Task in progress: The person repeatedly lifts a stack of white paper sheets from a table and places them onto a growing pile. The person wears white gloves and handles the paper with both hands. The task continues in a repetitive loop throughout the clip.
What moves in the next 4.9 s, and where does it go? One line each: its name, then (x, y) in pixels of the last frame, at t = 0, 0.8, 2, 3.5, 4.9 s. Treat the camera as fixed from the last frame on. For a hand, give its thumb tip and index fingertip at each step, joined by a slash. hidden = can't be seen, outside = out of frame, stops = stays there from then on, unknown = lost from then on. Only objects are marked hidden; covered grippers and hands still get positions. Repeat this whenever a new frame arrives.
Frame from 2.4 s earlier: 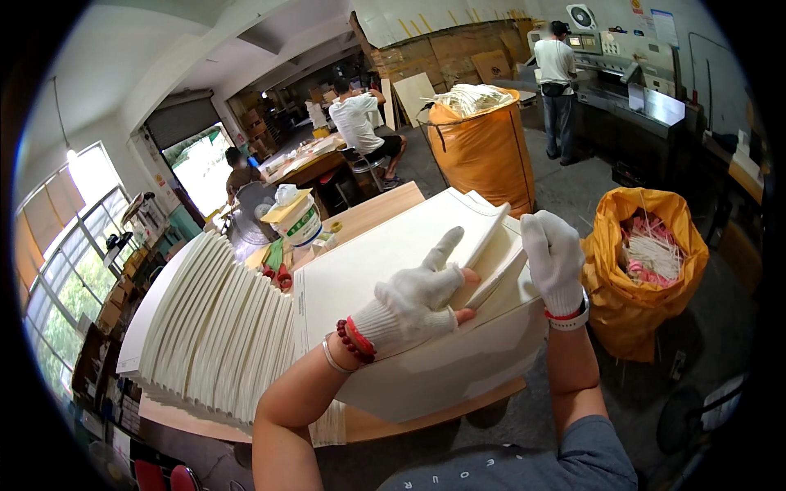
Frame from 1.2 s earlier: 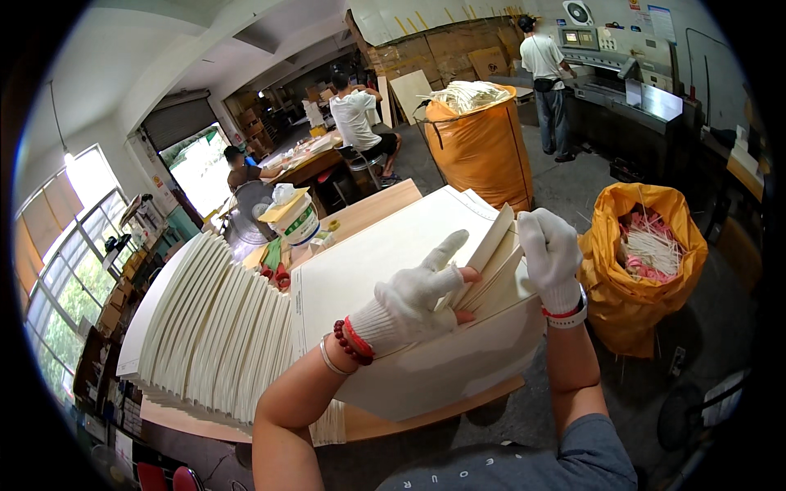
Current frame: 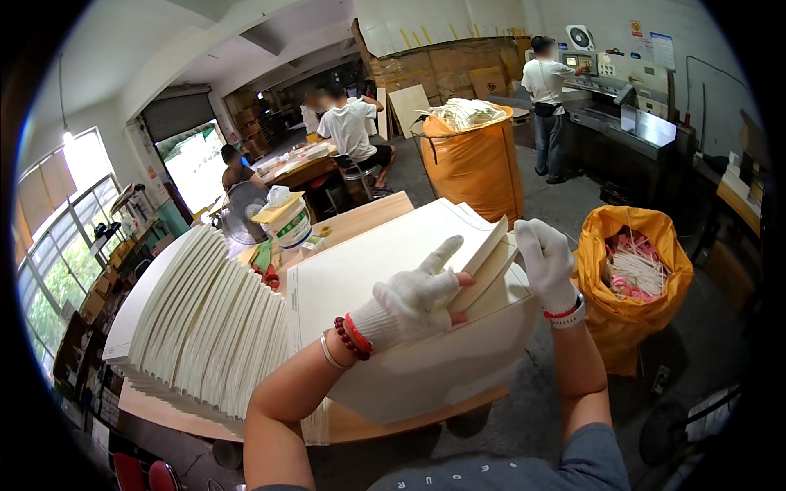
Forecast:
batch of white paper sheets: (383, 263) (388, 261) (126, 267) (152, 282) (152, 282)
batch of white paper sheets: hidden hidden (395, 285) (405, 265) (398, 266)
left hand: (457, 323)/(462, 288) (416, 318)/(424, 283) (100, 317)/(101, 309) (448, 324)/(430, 314) (451, 316)/(462, 285)
right hand: (523, 225)/(524, 246) (497, 246)/(485, 246) (514, 228)/(506, 240) (506, 237)/(506, 223) (511, 234)/(508, 232)

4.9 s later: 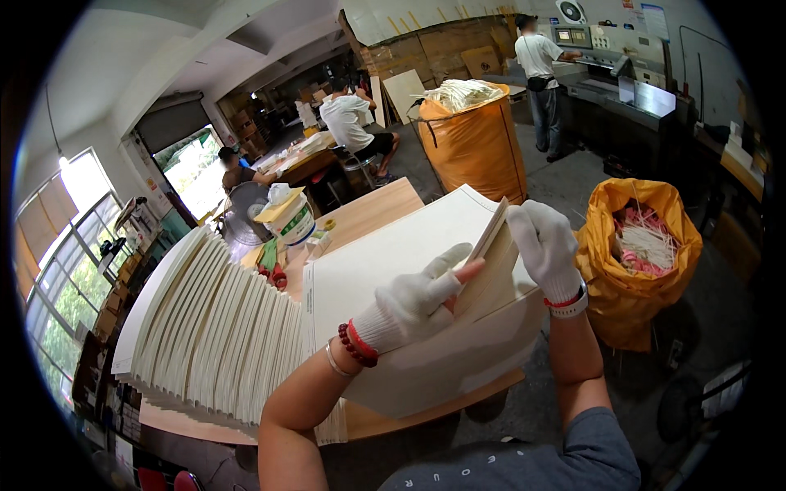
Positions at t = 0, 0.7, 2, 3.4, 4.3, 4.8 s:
batch of white paper sheets: (403, 255) (393, 255) (390, 256) (391, 255) (389, 257) (217, 296)
left hand: (461, 305)/(470, 272) (448, 298)/(467, 277) (460, 311)/(471, 273) (457, 311)/(468, 279) (298, 323)/(308, 312) (169, 399)/(172, 381)

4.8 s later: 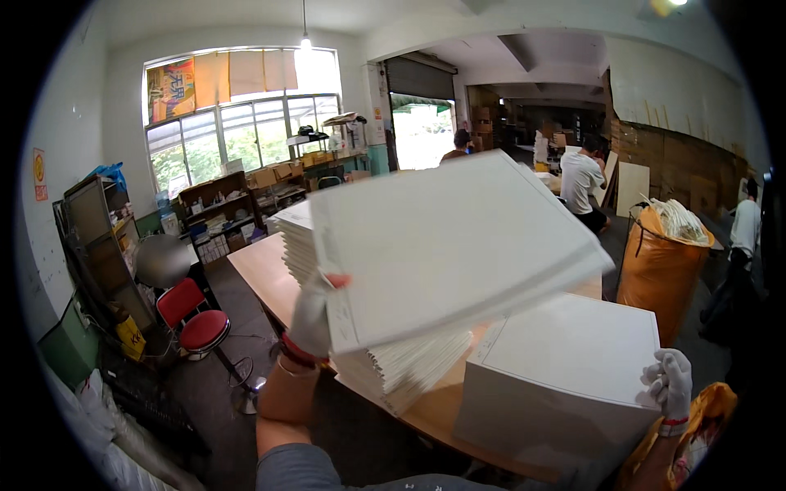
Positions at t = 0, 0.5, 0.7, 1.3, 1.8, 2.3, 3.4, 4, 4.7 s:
batch of white paper sheets: (448, 245) (375, 192) (370, 196) stops
batch of white paper sheets: (571, 347) (571, 347) (571, 347) (571, 347) (603, 327) (603, 323) stops
left hand: (343, 279)/(358, 270) (304, 198)/(305, 199) (292, 193)/(298, 196) (591, 388)/(598, 381) (601, 384)/(597, 379) (600, 391)/(618, 364) stops
right hand: (672, 351)/(660, 356) (672, 350)/(661, 356) (673, 352)/(661, 357) (654, 405)/(657, 401) (664, 356)/(671, 346) (664, 363)/(672, 349) (673, 352)/(671, 354) (672, 357)/(671, 358) (669, 357)/(672, 351)

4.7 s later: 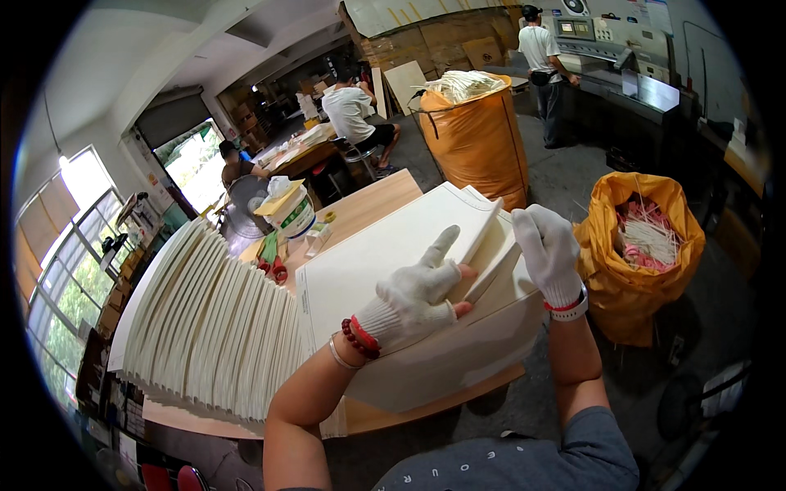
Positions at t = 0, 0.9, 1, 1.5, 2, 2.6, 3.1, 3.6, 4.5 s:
batch of white paper sheets: (393, 252) (392, 252) (392, 252) (393, 253) (390, 254) (410, 254) (362, 290) (117, 253) (141, 290)
left hand: (460, 305)/(464, 274) (454, 311)/(474, 283) (463, 312)/(474, 281) (454, 309)/(470, 289) (462, 307)/(477, 275) (326, 281)/(313, 255) (274, 360)/(281, 345) (88, 337)/(92, 322) (413, 352)/(415, 334)
right hand: (515, 225)/(513, 217) (515, 220)/(516, 220) (516, 220)/(516, 219) (518, 218)/(517, 225) (528, 219)/(526, 214) (518, 231)/(503, 218) (524, 215)/(515, 223) (522, 213)/(514, 224) (562, 251)/(557, 247)

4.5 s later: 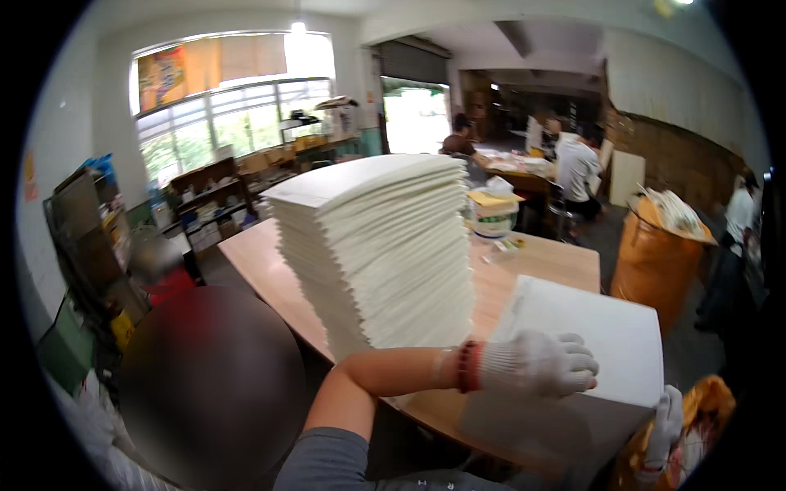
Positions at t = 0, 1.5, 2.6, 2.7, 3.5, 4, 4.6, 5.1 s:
batch of white paper sheets: (587, 327) (629, 315) (617, 315) (617, 315) (606, 314) (601, 314) (595, 314) (592, 315)
left hand: (562, 387)/(579, 374) (600, 382)/(622, 362) (597, 382)/(620, 370) (597, 380)/(621, 371) (601, 371)/(621, 362) (596, 378)/(624, 366) (598, 381)/(620, 366) (594, 394)/(617, 371)
right hand: (667, 394)/(665, 390) (662, 354)/(669, 343) (671, 347)/(665, 360) stops

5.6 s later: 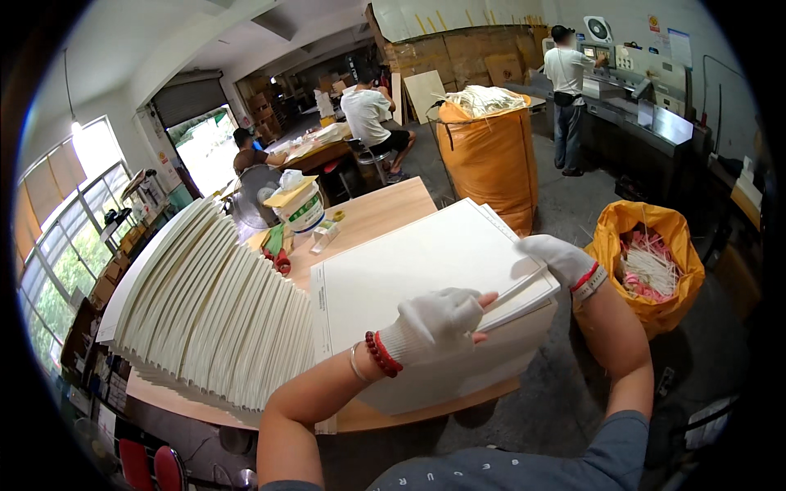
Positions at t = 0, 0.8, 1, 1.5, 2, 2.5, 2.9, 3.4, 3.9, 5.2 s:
batch of white paper sheets: (420, 266) (350, 303) (214, 284) (141, 262) stops
batch of white paper sheets: hidden hidden (412, 296) (412, 296) (412, 296) (427, 272) (421, 269) (415, 267) (414, 266) (411, 260)
left hand: (479, 334)/(496, 294) (274, 366)/(281, 352) (168, 374)/(173, 355) (98, 304)/(99, 300) (215, 346)/(178, 306) (467, 326)/(467, 319) (464, 320)/(452, 319) (471, 327)/(480, 291) (470, 328)/(483, 295) (470, 329)/(474, 302)
right hand: (519, 233)/(505, 252) (530, 238)/(521, 249) (531, 237)/(523, 247) (533, 235)/(525, 246) (568, 260)/(555, 260) (533, 278)/(536, 268) (525, 253)/(523, 237) (523, 257)/(523, 238) (525, 257)/(525, 240) (530, 256)/(529, 247)

